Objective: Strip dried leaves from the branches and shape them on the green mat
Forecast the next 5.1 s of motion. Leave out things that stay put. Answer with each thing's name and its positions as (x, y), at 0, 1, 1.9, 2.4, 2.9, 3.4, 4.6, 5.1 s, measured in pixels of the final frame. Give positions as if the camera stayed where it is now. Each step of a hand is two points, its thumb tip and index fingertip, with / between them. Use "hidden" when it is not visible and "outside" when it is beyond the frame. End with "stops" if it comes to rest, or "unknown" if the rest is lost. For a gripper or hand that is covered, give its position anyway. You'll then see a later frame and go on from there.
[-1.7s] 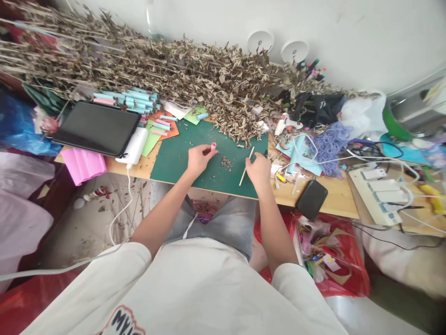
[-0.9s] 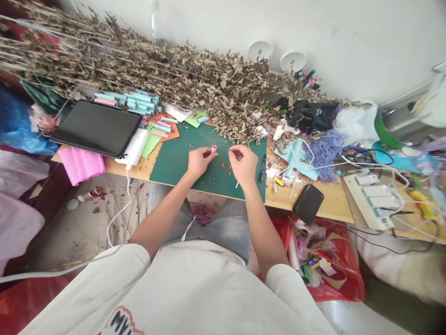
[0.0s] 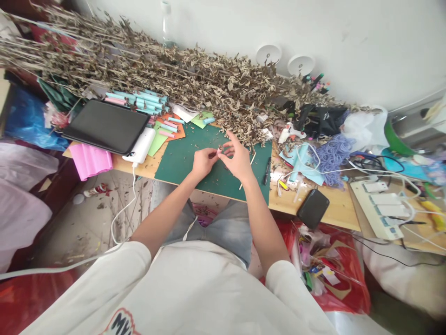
thin wooden stick: (248, 170) (248, 170) (248, 170) (248, 170) (248, 171) (258, 131) (229, 133) (229, 134)
right hand: (219, 153)/(225, 131) (220, 151)/(218, 151) (221, 151)/(217, 152) (222, 154)/(218, 151) (250, 169)/(251, 171) (248, 134)/(246, 132) (226, 140)/(221, 139) (226, 140)/(220, 140)

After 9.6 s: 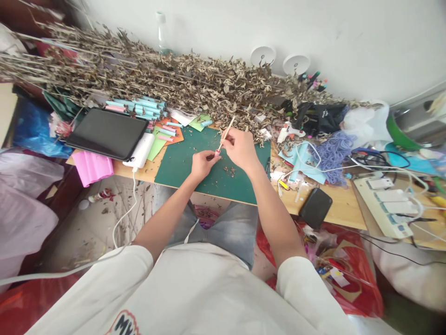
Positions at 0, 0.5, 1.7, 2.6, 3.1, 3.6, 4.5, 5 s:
thin wooden stick: (227, 133) (226, 132) (223, 135) (222, 163) (226, 169) (237, 162) (223, 139) (222, 137)
right hand: (222, 140)/(218, 140) (222, 139)/(218, 139) (222, 141)/(218, 143) (218, 159)/(211, 159) (224, 169)/(217, 166) (233, 161)/(227, 156) (221, 144)/(218, 146) (220, 141)/(216, 144)

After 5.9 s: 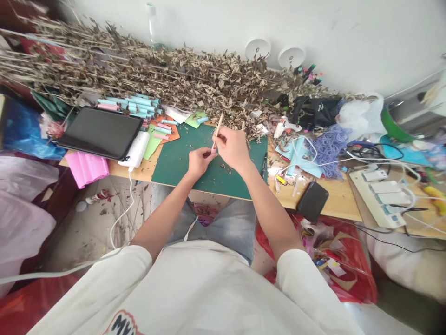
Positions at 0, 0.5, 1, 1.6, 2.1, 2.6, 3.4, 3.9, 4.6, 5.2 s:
thin wooden stick: (218, 130) (213, 133) (215, 132) (219, 131) (252, 155) (243, 168) stops
right hand: (215, 137)/(211, 140) (215, 140)/(211, 143) (215, 138)/(210, 139) (217, 135)/(213, 136) (251, 149)/(251, 151) (229, 165)/(235, 163) (236, 153)/(235, 152) (218, 145)/(217, 145) (214, 147)/(215, 144) (242, 148)/(242, 144)

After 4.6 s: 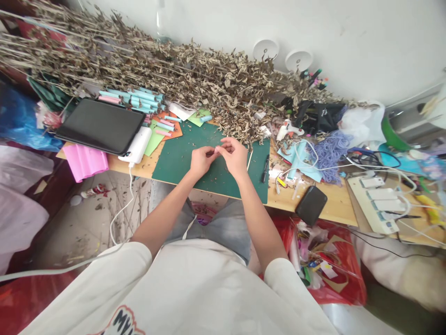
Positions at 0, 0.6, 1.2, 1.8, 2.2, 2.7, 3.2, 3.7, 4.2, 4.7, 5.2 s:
small pink paper tube: (217, 150) (217, 149) (214, 148) (208, 143) (211, 144) (218, 150) stops
thin wooden stick: (247, 168) (247, 168) (247, 168) (247, 168) (247, 168) (247, 168) (247, 168) (246, 170) (246, 171) (258, 128) (237, 133)
right hand: (218, 147)/(219, 143) (245, 149)/(245, 144) (241, 166)/(242, 162) (225, 160)/(220, 160) (221, 154)/(218, 156) (223, 146)/(218, 144) (219, 149)/(222, 139) (227, 147)/(226, 146) (248, 168)/(248, 172) (247, 135)/(245, 134) (228, 139)/(225, 138)

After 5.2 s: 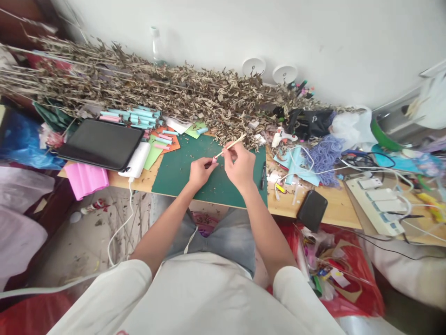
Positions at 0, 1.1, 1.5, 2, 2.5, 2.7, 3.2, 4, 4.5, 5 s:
thin wooden stick: (231, 146) (223, 142) (219, 144) (220, 141) (220, 142) (221, 143) (221, 143) (223, 143) (240, 146) (228, 146)
right hand: (224, 150)/(221, 149) (219, 147)/(215, 147) (216, 147)/(214, 149) (218, 147)/(215, 147) (216, 148)/(214, 149) (217, 148)/(214, 148) (219, 149)/(217, 149) (218, 148)/(215, 148) (235, 147)/(232, 146) (221, 149)/(218, 150)

